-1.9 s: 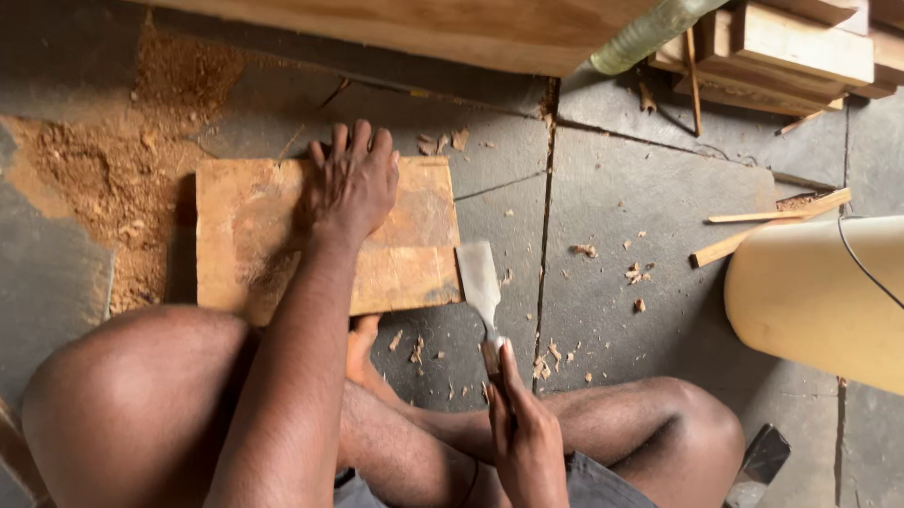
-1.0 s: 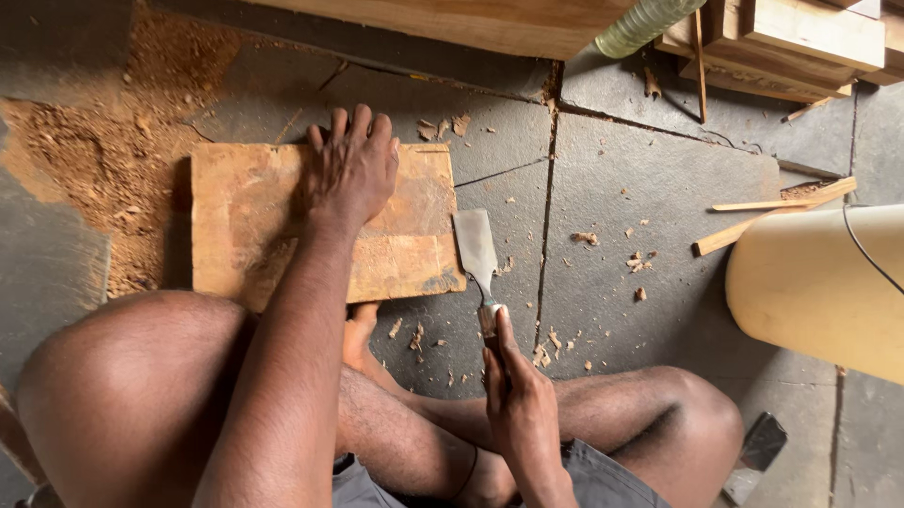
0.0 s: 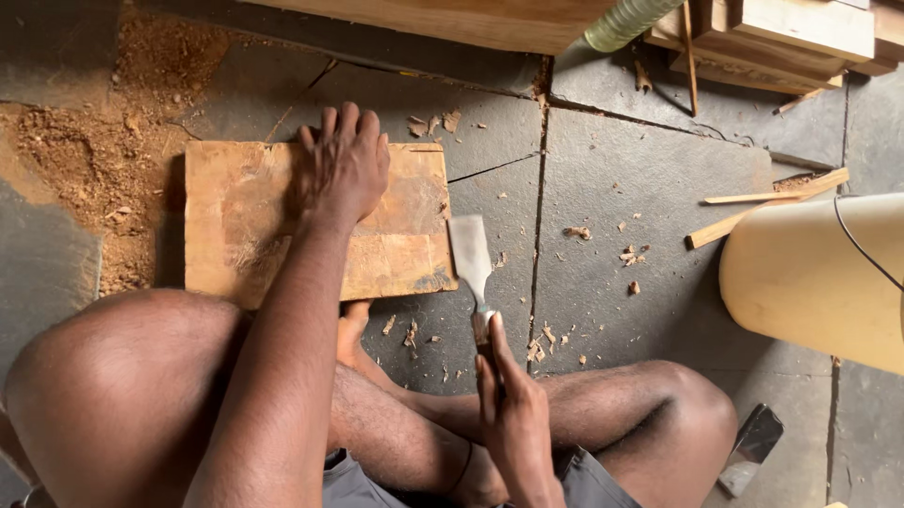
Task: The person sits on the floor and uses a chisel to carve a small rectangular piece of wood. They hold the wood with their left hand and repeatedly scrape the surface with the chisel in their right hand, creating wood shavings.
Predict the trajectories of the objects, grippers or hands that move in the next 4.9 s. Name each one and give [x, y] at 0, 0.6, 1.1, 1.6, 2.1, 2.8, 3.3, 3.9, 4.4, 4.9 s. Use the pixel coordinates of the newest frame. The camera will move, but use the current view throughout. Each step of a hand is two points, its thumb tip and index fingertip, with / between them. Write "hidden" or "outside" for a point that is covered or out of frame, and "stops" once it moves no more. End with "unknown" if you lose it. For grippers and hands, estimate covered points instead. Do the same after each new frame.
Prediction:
wide flat chisel: [482, 308] [476, 269] [479, 292] [483, 278] [480, 265] [480, 263] [474, 258] [484, 316] stops
left hand: [382, 139]/[369, 129] [384, 137]/[369, 121] [384, 148]/[370, 135] [386, 142]/[374, 129] [383, 135]/[375, 128] [388, 132]/[376, 124] [385, 138]/[372, 127] [391, 119]/[376, 96] [389, 135]/[377, 129] [387, 134]/[375, 124]
right hand: [482, 361]/[498, 315] [477, 327]/[494, 283] [481, 341]/[496, 289] [486, 333]/[498, 286] [482, 317]/[499, 276] [484, 319]/[500, 273] [479, 307]/[495, 260] [488, 376]/[506, 326] [489, 368]/[509, 319] [486, 360]/[504, 307]

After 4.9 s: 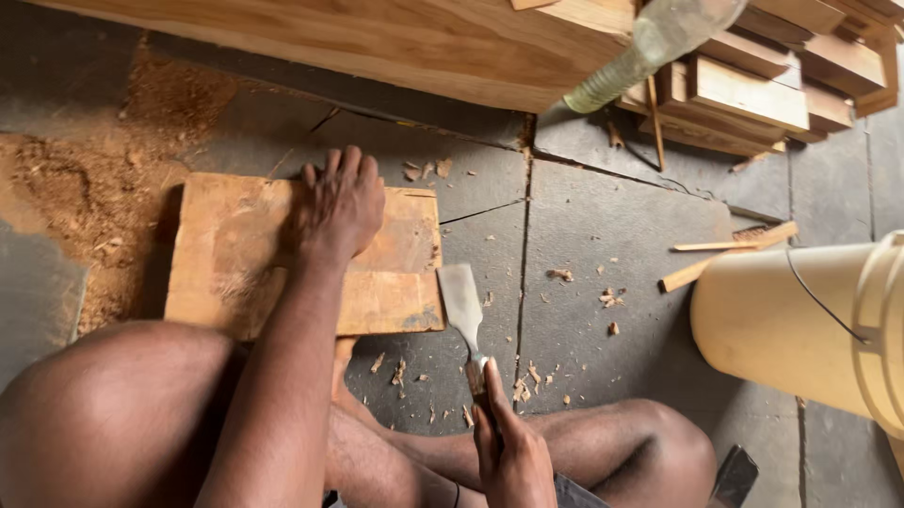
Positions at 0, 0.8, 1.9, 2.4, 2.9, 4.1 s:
wide flat chisel: [475, 354] [470, 327] [467, 309] [472, 307] [472, 297] [480, 363]
left hand: [378, 183]/[366, 172] [379, 180]/[369, 172] [368, 177]/[355, 170] [365, 181]/[359, 170] [357, 186]/[357, 173] [363, 179]/[352, 168]
right hand: [476, 404]/[494, 350] [474, 386]/[488, 331] [471, 365]/[483, 315] [481, 367]/[493, 313] [482, 344]/[493, 296] [489, 426]/[504, 367]

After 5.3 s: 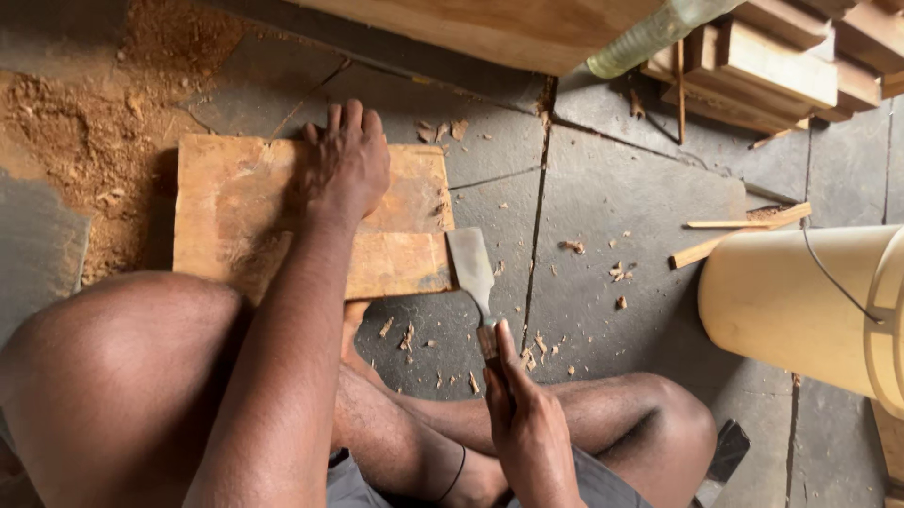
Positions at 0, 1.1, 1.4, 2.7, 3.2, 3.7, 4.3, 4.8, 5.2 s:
wide flat chisel: [486, 317] [483, 323] [484, 321] [472, 236] [479, 279] [482, 278] [480, 285] [483, 237] [507, 335]
left hand: [375, 146]/[368, 128] [379, 145]/[369, 128] [378, 144]/[368, 126] [376, 132]/[368, 100] [368, 143]/[363, 129] [369, 134]/[365, 102] [366, 147]/[362, 130] [373, 131]/[367, 116] [376, 140]/[377, 135]
right hand: [487, 377]/[502, 325] [483, 369]/[503, 313] [482, 364]/[503, 310] [487, 300]/[496, 251] [485, 323]/[499, 273] [488, 325]/[501, 274] [488, 313]/[486, 267] [497, 292]/[507, 244] [530, 395]/[534, 335]

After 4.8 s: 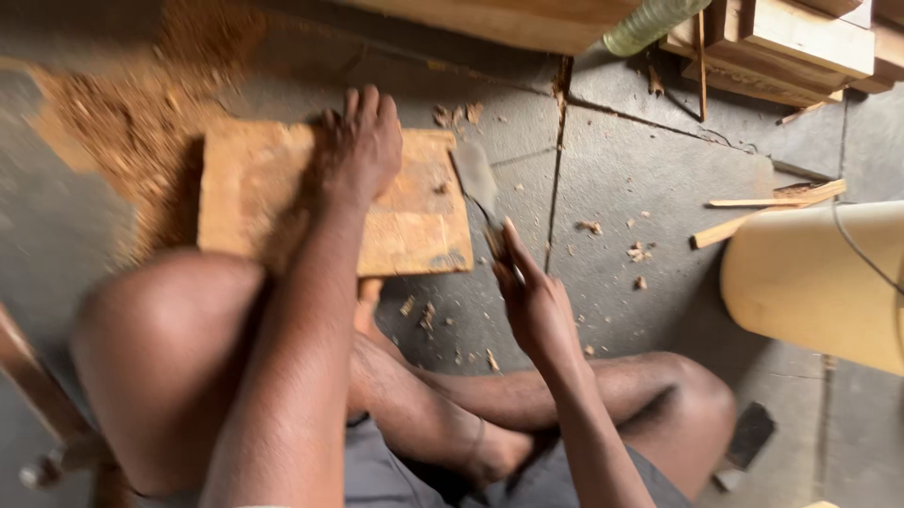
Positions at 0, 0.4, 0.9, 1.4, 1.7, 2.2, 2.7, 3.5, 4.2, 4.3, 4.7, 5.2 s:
rectangular wooden board: [333, 198] [336, 200] [333, 196] [337, 193] [337, 191] [347, 193] [390, 162] [483, 151] [502, 148] [498, 143] [460, 154] [403, 125]
wide flat chisel: [493, 224] [516, 319] [506, 312] [507, 300] [504, 296] [536, 288] [600, 287] [536, 326] [536, 319] [540, 320] [513, 344] [512, 339]
left hand: [389, 127]/[384, 112] [392, 135]/[394, 131] [410, 139]/[405, 131] [404, 136]/[404, 127] [408, 134]/[401, 130] [401, 231]/[346, 245] [453, 238]/[422, 231] [428, 160]/[428, 170] [452, 186]/[453, 168] [439, 183]/[443, 166] [404, 187]/[405, 176] [354, 169]/[360, 157]
right hand: [506, 277]/[516, 230] [538, 376]/[543, 318] [528, 359]/[527, 304] [530, 341]/[527, 286] [516, 339]/[522, 283] [535, 331]/[549, 295] [577, 339]/[609, 302] [513, 381]/[556, 335] [514, 383]/[555, 334] [518, 391]/[557, 338] [506, 415]/[534, 354] [503, 405]/[528, 348]

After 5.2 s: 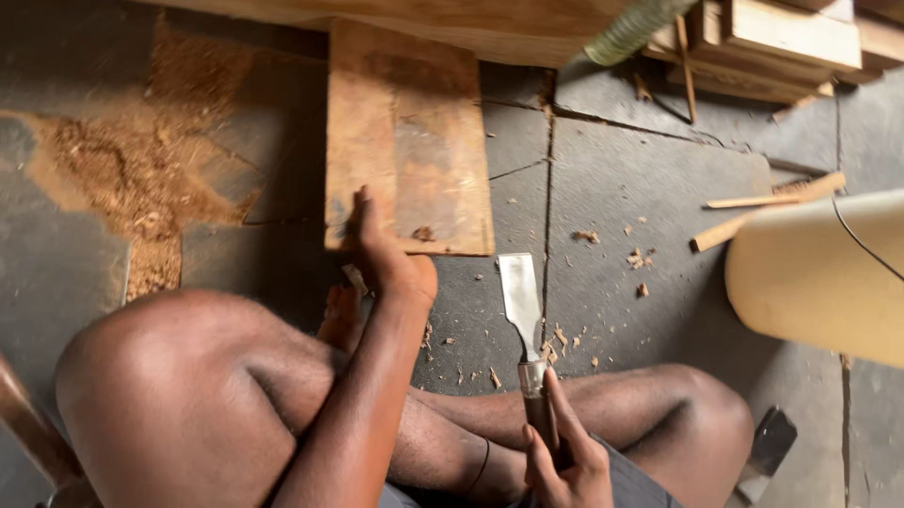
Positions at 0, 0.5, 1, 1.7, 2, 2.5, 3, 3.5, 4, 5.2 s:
wide flat chisel: [531, 357] [534, 331] [533, 322] [507, 323] [522, 333] [533, 328] [523, 327] [502, 332] [504, 335] [495, 329]
left hand: [359, 192]/[365, 177] [380, 188]/[375, 182] [376, 188]/[373, 182] stops
right hand: [526, 427]/[549, 365] [552, 404]/[560, 335] [552, 393]/[556, 317] [515, 393]/[534, 328] [533, 402]/[546, 334] [545, 397]/[554, 325] [537, 398]/[547, 324] [503, 400]/[525, 331] [503, 401]/[524, 332] [501, 393]/[516, 331]

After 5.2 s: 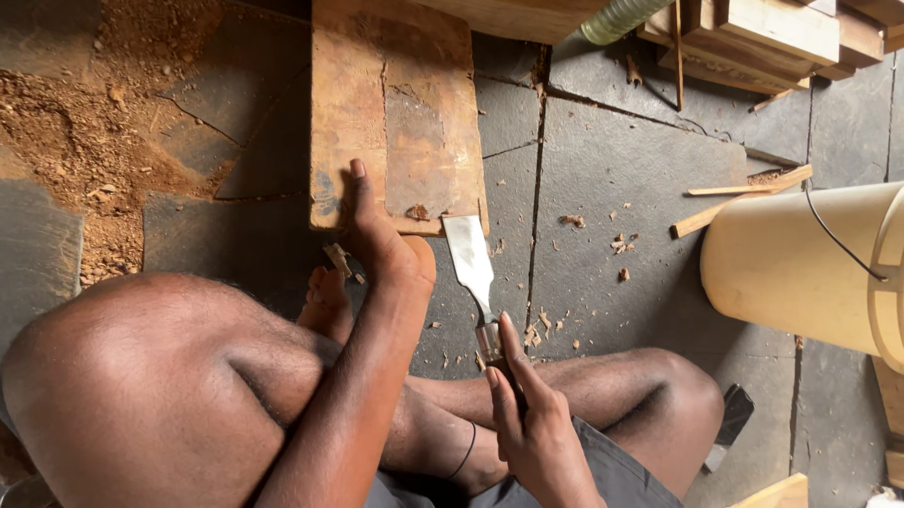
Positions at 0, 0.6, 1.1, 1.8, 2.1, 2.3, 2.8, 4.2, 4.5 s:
wide flat chisel: [487, 317] [479, 322] [496, 309] [487, 324] [485, 319] [483, 313] [490, 304] [519, 282] [512, 282]
left hand: [357, 169]/[348, 165] [361, 176]/[352, 171] [348, 191]/[340, 179] [349, 171]/[339, 165] [349, 169]/[341, 164] [347, 178]/[343, 168] [356, 168]/[350, 161] [348, 176]/[339, 171] [352, 176]/[342, 170]
right hand: [494, 382]/[508, 320] [479, 378]/[500, 316] [498, 364]/[518, 301] [491, 381]/[510, 322] [491, 379]/[510, 319] [488, 372]/[505, 315] [495, 356]/[510, 297] [545, 328]/[535, 272] [536, 331]/[530, 275]

